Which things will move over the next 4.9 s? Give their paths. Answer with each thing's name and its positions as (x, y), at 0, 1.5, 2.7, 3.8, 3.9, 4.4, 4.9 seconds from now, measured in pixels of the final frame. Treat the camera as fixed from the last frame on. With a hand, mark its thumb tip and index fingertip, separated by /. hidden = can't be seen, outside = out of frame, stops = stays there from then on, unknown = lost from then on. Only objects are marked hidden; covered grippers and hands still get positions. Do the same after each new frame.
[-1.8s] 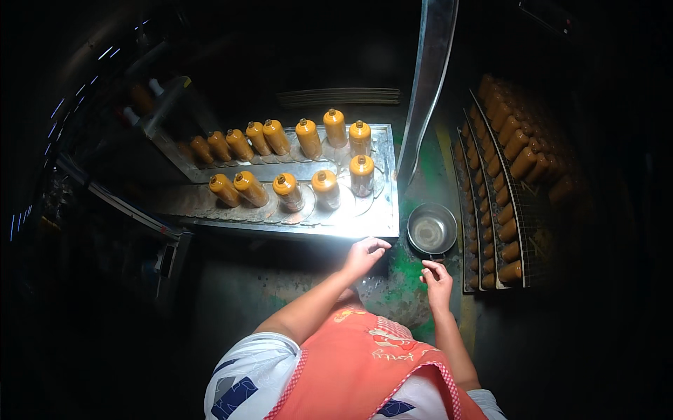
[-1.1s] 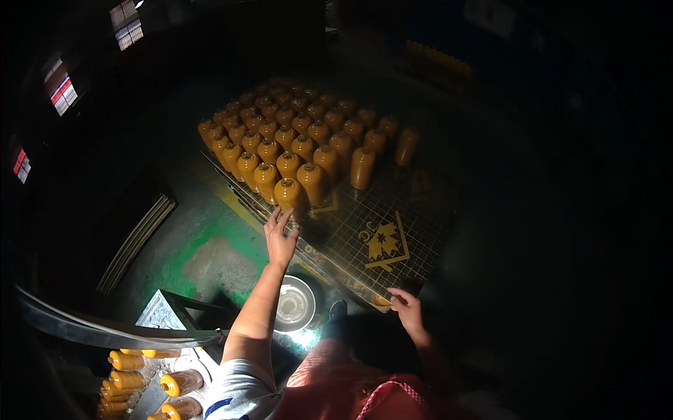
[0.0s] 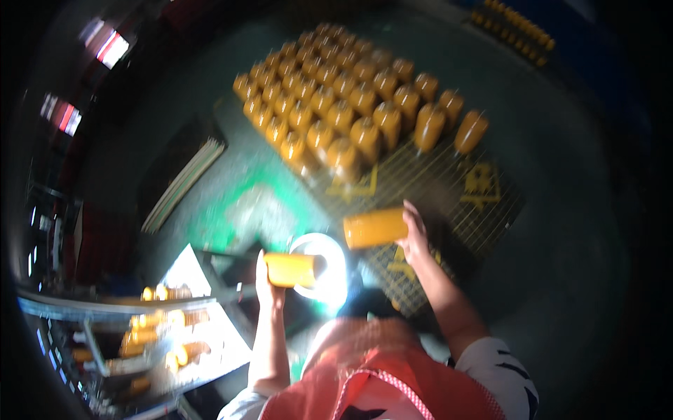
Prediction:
orange bottle: (289, 270) (266, 294) (172, 355) hidden hidden hidden hidden
orange bottle: (375, 228) (310, 257) (192, 335) hidden hidden hidden hidden
orange bottle: (344, 161) (344, 161) hidden (334, 167) (335, 168) (321, 227) (268, 271)
orange bottle: (366, 140) (366, 140) hidden (350, 146) (351, 148) (364, 182) (318, 248)
left hand: (262, 263)/(266, 250) (258, 283)/(270, 277) (182, 349)/(175, 346) (345, 178)/(346, 159) (347, 178)/(347, 160) (308, 222)/(301, 211) (261, 267)/(271, 261)
right hand: (405, 211)/(404, 203) (314, 237)/(297, 240) (200, 343)/(187, 340) (351, 162)/(339, 147) (352, 165)/(341, 151) (367, 181)/(368, 166) (326, 235)/(307, 239)

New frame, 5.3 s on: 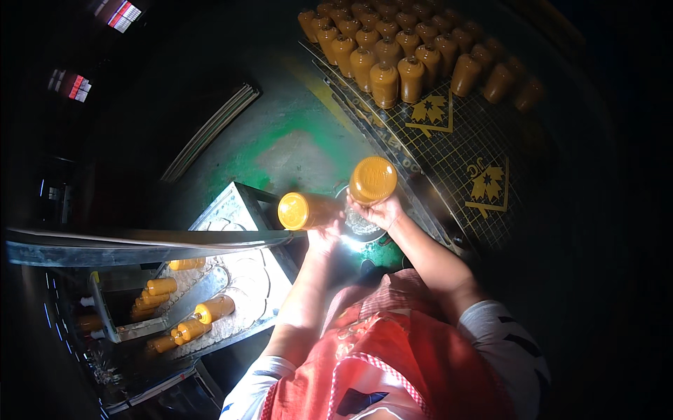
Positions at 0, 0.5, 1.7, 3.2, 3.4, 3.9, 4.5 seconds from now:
orange bottle: (307, 211) (309, 229) (204, 327) hidden hidden hidden hidden
orange bottle: (372, 182) (373, 189) (215, 320) hidden hidden hidden hidden
orange bottle: (466, 69) (466, 69) (466, 69) (466, 69) (466, 69) (466, 71) (397, 183)
orange bottle: (529, 94) (529, 94) (529, 94) (529, 94) (529, 94) (536, 103) (485, 175)
left hand: (308, 209)/(325, 201) (304, 224)/(318, 215) (172, 272)/(166, 267) (446, 137)/(448, 114) (476, 86)/(479, 66) (476, 85)/(479, 69) (368, 163)/(366, 153)
right hand: (377, 175)/(355, 182) (374, 182)/(350, 191) (176, 263)/(167, 251) (516, 234)/(518, 222) (542, 151)/(550, 136) (531, 99)/(537, 87) (514, 171)/(514, 162)

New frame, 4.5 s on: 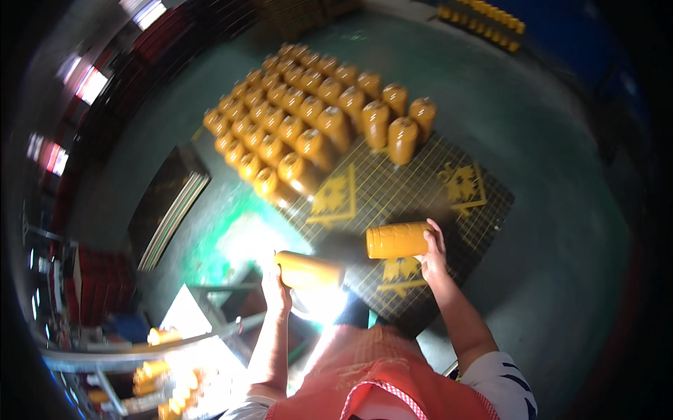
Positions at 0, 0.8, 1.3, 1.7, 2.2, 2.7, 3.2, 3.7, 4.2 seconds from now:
orange bottle: (308, 272) (255, 306) (244, 327) (273, 287) (324, 210) stops
orange bottle: (400, 240) (283, 281) (271, 296) (338, 245) (377, 204) stops
orange bottle: (273, 187) (273, 187) (273, 187) (273, 187) (273, 187) (275, 181) (269, 229) (253, 309) (240, 305)
orange bottle: (402, 140) (402, 140) (402, 140) (402, 140) (402, 140) (405, 136) (442, 176) (323, 318) (279, 319)
left hand: (274, 264)/(276, 252) (255, 302)/(266, 295) (234, 318)/(246, 309) (248, 275)/(251, 266) (333, 225)/(336, 212) (291, 195)/(286, 178) (257, 228)/(248, 217) (253, 308)/(266, 298) (246, 299)/(259, 295)
right hand: (426, 231)/(429, 220) (295, 274)/(273, 281) (277, 276)/(266, 281) (358, 219)/(353, 210) (368, 217)/(362, 200) (397, 142)/(396, 125) (459, 175)/(465, 158) (332, 293)/(321, 297) (284, 300)/(275, 300)

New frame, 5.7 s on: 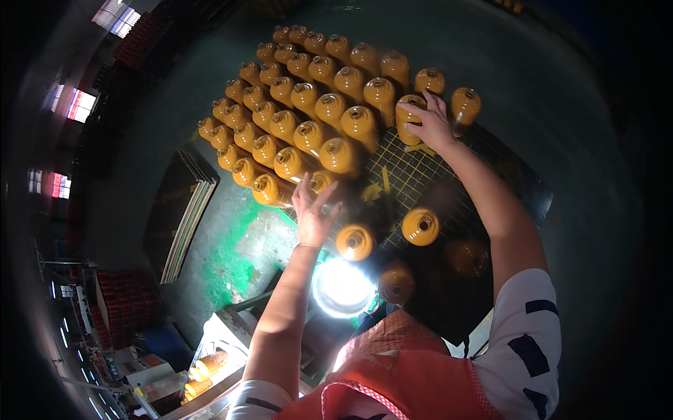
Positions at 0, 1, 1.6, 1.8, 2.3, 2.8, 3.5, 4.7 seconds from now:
orange bottle: (322, 187) (278, 314) (274, 325) (278, 325) (379, 184) (436, 171) (438, 181) (438, 181)
orange bottle: (410, 119) (343, 311) (314, 324) (330, 336) (537, 259) (509, 222) stops
orange bottle: (340, 156) hidden hidden hidden hidden hidden (337, 154) (277, 316)
orange bottle: (464, 109) (464, 109) (464, 109) (464, 109) (464, 109) (464, 109) (457, 113) (326, 300)
left hand: (338, 208)/(336, 185) (267, 322)/(275, 308) (273, 321)/(288, 314) (277, 319)/(291, 314) (327, 167)/(323, 135) (436, 187)/(446, 168) (355, 168)/(348, 146) (276, 314)/(290, 307)
right hand: (409, 127)/(401, 104) (379, 286)/(348, 279) (316, 316)/(299, 322) (332, 318)/(312, 325) (563, 263)/(575, 239) (502, 234)/(509, 216) (450, 113)/(448, 93) (329, 298)/(310, 307)

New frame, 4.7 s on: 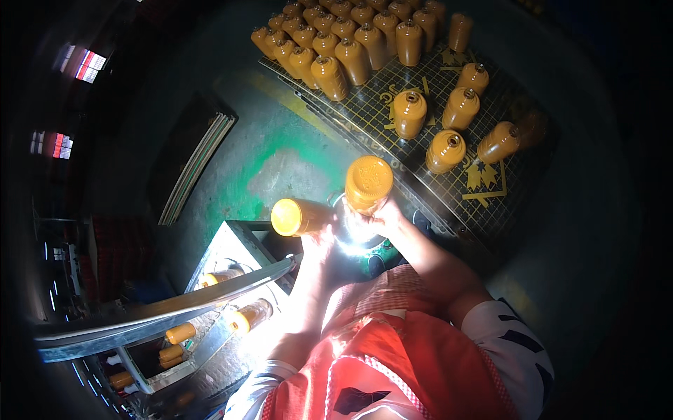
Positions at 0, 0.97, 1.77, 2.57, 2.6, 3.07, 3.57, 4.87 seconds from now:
orange bottle: (302, 217) (478, 181) (490, 183) stops
orange bottle: (368, 184) (534, 186) (534, 177) stops
orange bottle: (409, 42) (409, 42) (409, 42) (407, 37) (407, 37) (356, 57) (302, 194) (409, 41)
orange bottle: (460, 31) (460, 31) (460, 31) (470, 39) (473, 38) (496, 49) (388, 174) (510, 46)
left hand: (300, 216)/(318, 207) (478, 201)/(490, 183) (422, 61)/(423, 40) (417, 51)/(416, 32) (417, 51)/(416, 32) (342, 62)/(316, 46) (292, 204)/(313, 193) (404, 36)/(394, 20)
right hand: (371, 179)/(350, 189) (546, 189)/(553, 174) (511, 61)/(508, 43) (471, 33)/(472, 22) (475, 32)/(477, 22) (537, 45)/(525, 33) (388, 170)/(367, 178) (522, 43)/(525, 32)

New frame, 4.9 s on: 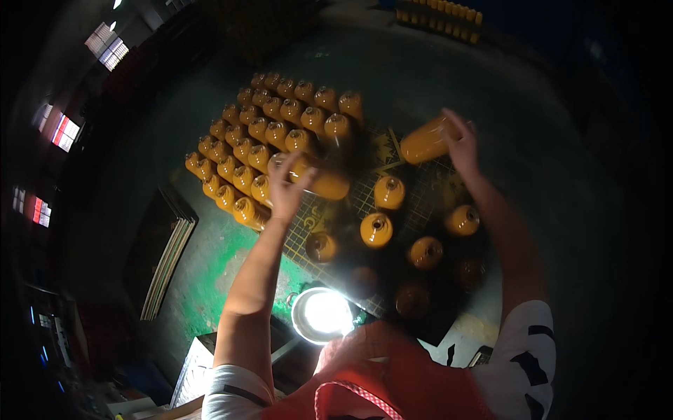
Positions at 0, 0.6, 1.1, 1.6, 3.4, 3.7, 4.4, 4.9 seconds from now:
orange bottle: (313, 178) (347, 193) stops
orange bottle: (429, 141) (416, 163) stops
orange bottle: (338, 133) (338, 133) (342, 134) (256, 195) (247, 339) (245, 299) (284, 231) (292, 235)
orange bottle: (351, 108) (351, 108) (351, 108) (354, 113) (270, 322) (393, 267) (462, 189) (445, 191)
left hand: (308, 175)/(297, 156) (349, 185)/(348, 168) (350, 142)/(351, 123) (233, 204)/(212, 195) (253, 336)/(262, 327) (225, 302)/(239, 290) (299, 236)/(289, 222) (265, 220)/(249, 204)
right hand: (443, 133)/(447, 115) (412, 172)/(405, 158) (412, 170)/(405, 158) (342, 115)/(340, 101) (277, 313)/(262, 324) (427, 233)/(405, 223) (471, 185)/(469, 170) (425, 159)/(415, 141)

